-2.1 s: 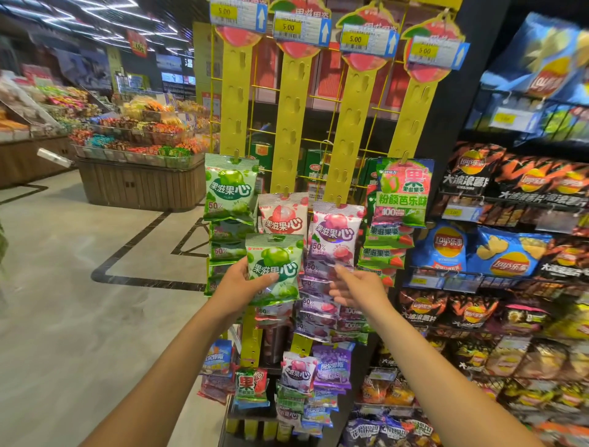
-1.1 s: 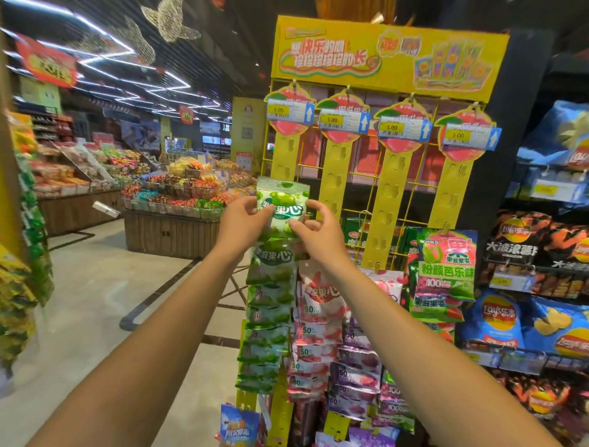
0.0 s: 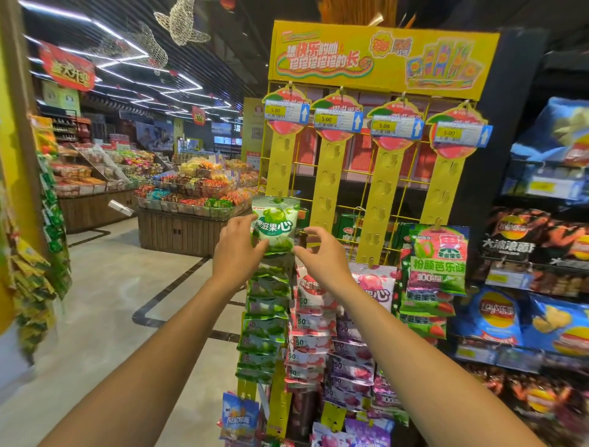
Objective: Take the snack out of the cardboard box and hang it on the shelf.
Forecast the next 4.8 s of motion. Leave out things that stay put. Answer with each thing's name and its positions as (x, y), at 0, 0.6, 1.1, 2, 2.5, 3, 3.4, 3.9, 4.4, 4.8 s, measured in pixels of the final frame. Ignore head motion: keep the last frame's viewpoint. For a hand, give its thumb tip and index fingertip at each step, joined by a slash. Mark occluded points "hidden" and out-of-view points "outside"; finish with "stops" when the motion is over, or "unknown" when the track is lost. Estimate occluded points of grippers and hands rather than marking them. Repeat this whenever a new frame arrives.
green apple gummy packet: (274, 224) (288, 233) hidden hidden hidden hidden hidden hidden hidden hidden
left hand: (269, 241)/(257, 218) (402, 338)/(394, 298) outside outside outside outside outside outside outside outside
right hand: (296, 246)/(305, 229) (445, 337)/(447, 312) outside outside outside outside outside outside outside outside

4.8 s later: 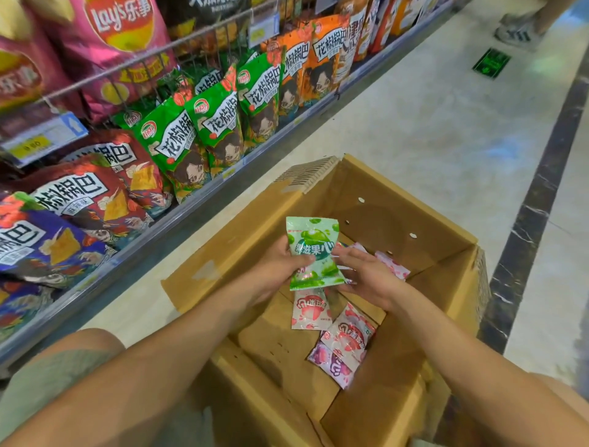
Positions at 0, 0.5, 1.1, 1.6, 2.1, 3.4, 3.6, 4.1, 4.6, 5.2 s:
green apple gummy packet: (315, 253) (270, 215) (256, 208) (247, 112) hidden hidden hidden hidden hidden hidden
pink peach gummy packet: (310, 309) (308, 304) (302, 281) (346, 175) hidden hidden hidden hidden hidden hidden
left hand: (314, 259)/(309, 242) (282, 226)/(268, 206) (273, 216)/(256, 196) (257, 97)/(238, 107) unknown
right hand: (339, 259)/(331, 256) (314, 311)/(321, 309) (314, 284)/(313, 274) (358, 154)/(358, 152) unknown

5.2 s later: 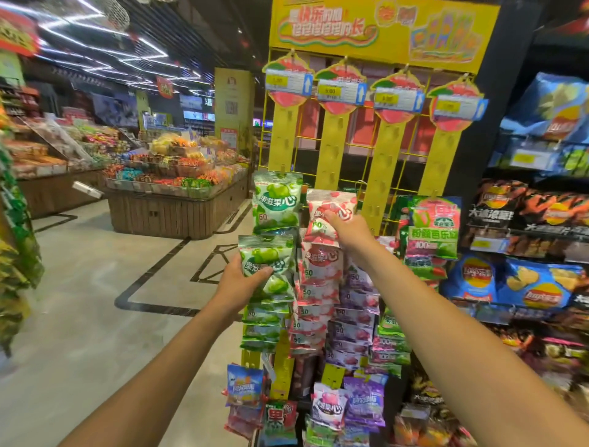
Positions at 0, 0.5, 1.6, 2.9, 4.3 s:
green apple gummy packet: (268, 267) (264, 268) (284, 256) (278, 174) (282, 173)
pink peach gummy packet: (329, 217) (325, 229) stops
left hand: (273, 266)/(265, 254) (270, 269)/(263, 255) (291, 250)/(277, 233) (275, 167)/(261, 168) (266, 174)/(256, 152)
right hand: (324, 209)/(329, 225) (322, 222)/(330, 239) (322, 258)/(322, 263) (291, 186)/(301, 184) (294, 185)/(298, 182)

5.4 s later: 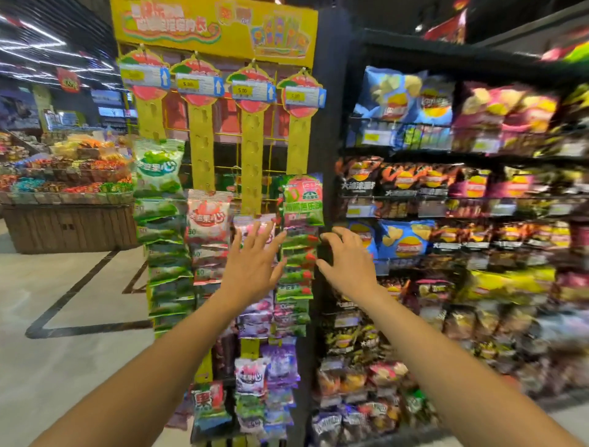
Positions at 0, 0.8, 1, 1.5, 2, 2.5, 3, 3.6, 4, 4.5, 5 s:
pink peach gummy packet: hidden outside outside outside outside outside outside outside outside outside (491, 424)
purple grape gummy packet: hidden outside outside outside outside outside outside outside outside outside (532, 439)
left hand: (291, 264)/(286, 239) (492, 378)/(485, 349) (507, 375)/(503, 350) (517, 406)/(517, 389) outside outside outside outside outside outside (493, 424)/(493, 418)
right hand: (323, 262)/(331, 238) (530, 385)/(537, 364) (548, 385)/(556, 369) (568, 438)/(575, 433) outside outside outside outside outside outside outside

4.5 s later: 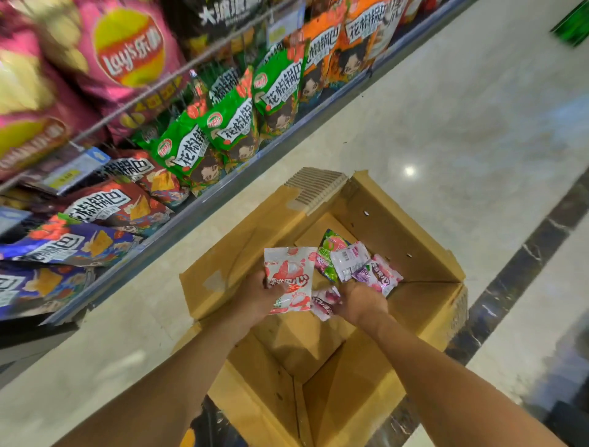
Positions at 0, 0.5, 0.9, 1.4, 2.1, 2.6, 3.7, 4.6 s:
pink peach gummy packet: (289, 279) (259, 158) hidden hidden hidden hidden hidden hidden
purple grape gummy packet: (325, 302) (412, 151) hidden hidden hidden hidden hidden hidden
left hand: (286, 281)/(285, 272) (253, 170)/(256, 139) unknown
right hand: (334, 302)/(343, 296) (410, 215)/(431, 191) unknown

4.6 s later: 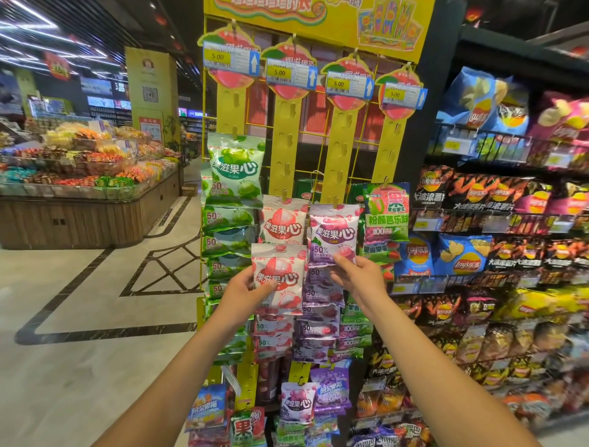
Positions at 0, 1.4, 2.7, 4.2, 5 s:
pink peach gummy packet: (278, 278) (287, 189) (291, 203) hidden hidden
purple grape gummy packet: (333, 235) (351, 224) (351, 224) hidden hidden
left hand: (281, 279)/(278, 266) (266, 220)/(267, 195) (338, 277)/(327, 243) outside outside
right hand: (335, 257)/(339, 260) (306, 202)/(311, 200) (375, 266)/(378, 249) outside outside

